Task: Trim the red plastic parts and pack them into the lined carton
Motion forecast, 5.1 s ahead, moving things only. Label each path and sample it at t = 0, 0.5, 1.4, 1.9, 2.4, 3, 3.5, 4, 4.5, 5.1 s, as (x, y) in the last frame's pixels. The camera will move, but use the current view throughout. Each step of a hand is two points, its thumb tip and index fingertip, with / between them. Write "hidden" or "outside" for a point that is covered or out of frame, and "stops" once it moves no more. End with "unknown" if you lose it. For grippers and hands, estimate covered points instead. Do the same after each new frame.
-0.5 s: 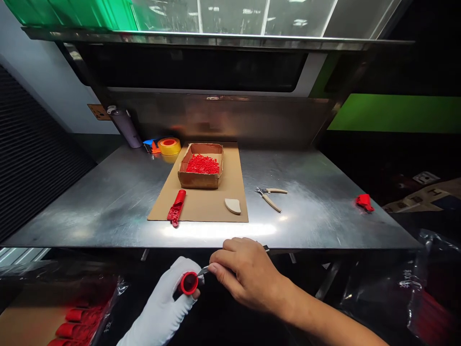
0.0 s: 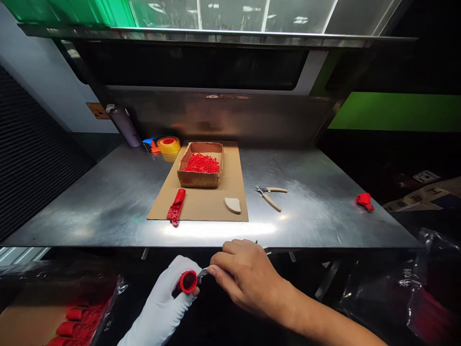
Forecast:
red plastic tube part: (189, 282) (186, 280) (191, 283) (189, 281) (187, 279) (164, 284) (156, 288) (164, 278) (165, 288) (171, 287)
metal utility knife: (206, 272) (203, 278) (218, 275) (224, 272) (220, 257) (235, 206) (195, 265) (173, 308) (174, 325) (184, 285)
white quarter-circle sanding pad: (233, 205) (233, 205) (233, 205) (233, 205) (233, 205) (229, 202) (176, 261) (159, 289) (160, 301) (173, 268)
left hand: (201, 282)/(196, 287) (198, 277)/(195, 283) (204, 281)/(198, 291) (199, 281)/(198, 281) (199, 285)/(199, 283) (164, 261)/(172, 247) (157, 256)/(166, 268) (169, 258)/(170, 273) (171, 260)/(173, 268) (173, 259)/(177, 269)
right hand: (211, 269)/(219, 277) (208, 277)/(212, 287) (196, 288)/(201, 295) (206, 291)/(217, 289) (203, 261)/(209, 272) (233, 207)/(237, 205) (186, 258)/(187, 259) (170, 294)/(171, 298) (171, 292)/(174, 297) (176, 287)/(178, 292)

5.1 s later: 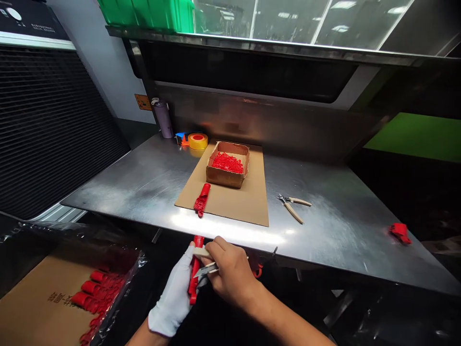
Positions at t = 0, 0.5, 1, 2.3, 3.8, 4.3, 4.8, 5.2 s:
red plastic tube part: (195, 269) (194, 270) (191, 268) (201, 276) (72, 325) (69, 324) (72, 317) (72, 317)
red plastic tube part: (202, 200) (202, 200) (202, 200) (202, 200) (202, 200) (202, 200) (188, 219) (180, 259)
metal utility knife: (208, 270) (208, 274) (198, 296) (217, 271) hidden (201, 242) (189, 246) (198, 299)
white quarter-circle sanding pad: (201, 253) (200, 256) (189, 273) (243, 220) stops
left hand: (200, 244)/(201, 254) (201, 243)/(199, 254) (197, 244)/(195, 257) (204, 275)/(211, 270) (69, 311)/(71, 317) (75, 305)/(71, 321) unknown
right hand: (201, 270)/(202, 275) (199, 270)/(199, 275) (194, 275)/(196, 278) (192, 299)/(205, 269) unknown

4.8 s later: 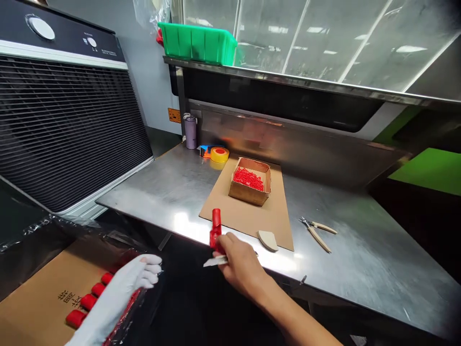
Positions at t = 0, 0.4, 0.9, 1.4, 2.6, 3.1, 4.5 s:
red plastic tube part: (216, 231) (213, 273) (230, 307) (234, 322) (227, 305) (228, 305) (234, 295)
metal utility knife: (218, 260) (231, 321) (255, 298) (253, 307) (260, 291) (265, 286) (253, 291)
right hand: (221, 255)/(217, 249) (228, 334)/(226, 300) (260, 292)/(271, 302) (255, 302)/(265, 303) (256, 304)/(265, 306) (254, 293)/(265, 307) (260, 291)/(267, 303)

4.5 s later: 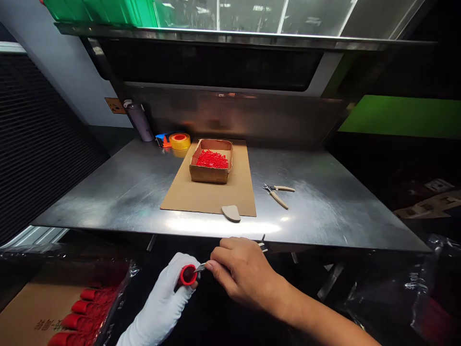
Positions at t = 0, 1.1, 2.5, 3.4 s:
red plastic tube part: (189, 275) (189, 272) (178, 298) (165, 286)
metal utility knife: (204, 266) (221, 255) (217, 245) (231, 210)
left hand: (197, 275)/(197, 280) (200, 271)/(199, 280) (183, 256)/(191, 280) (169, 252)/(187, 261)
right hand: (208, 264)/(218, 272) (198, 263)/(205, 271) (200, 249)/(207, 255) (231, 211)/(232, 211)

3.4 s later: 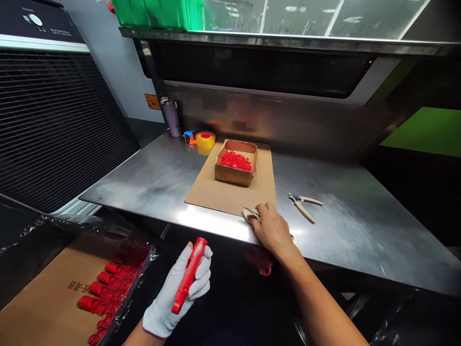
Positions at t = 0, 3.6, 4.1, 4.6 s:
red plastic tube part: (189, 275) (185, 271) (193, 262) (132, 296)
metal utility knife: (254, 213) (250, 208) (205, 264) (215, 236)
left hand: (193, 243)/(210, 255) (192, 241)/(198, 260) (191, 240)/(200, 258) unknown
right hand: (253, 214)/(254, 214) (247, 208)/(245, 205) (188, 283)/(205, 266) (201, 237)/(207, 239)

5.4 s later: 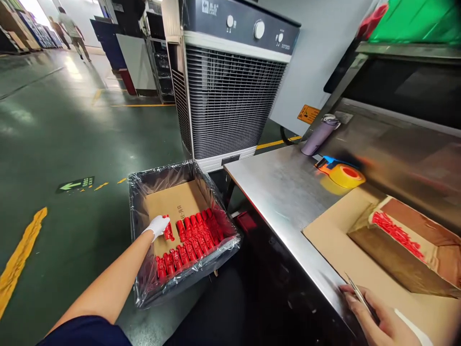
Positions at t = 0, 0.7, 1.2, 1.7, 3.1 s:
red plastic tube part: (168, 230) (176, 236) stops
left hand: (173, 218)/(170, 222) (180, 226)/(177, 231) (179, 227)/(175, 232) (182, 222)/(178, 220) (183, 241)/(177, 240)

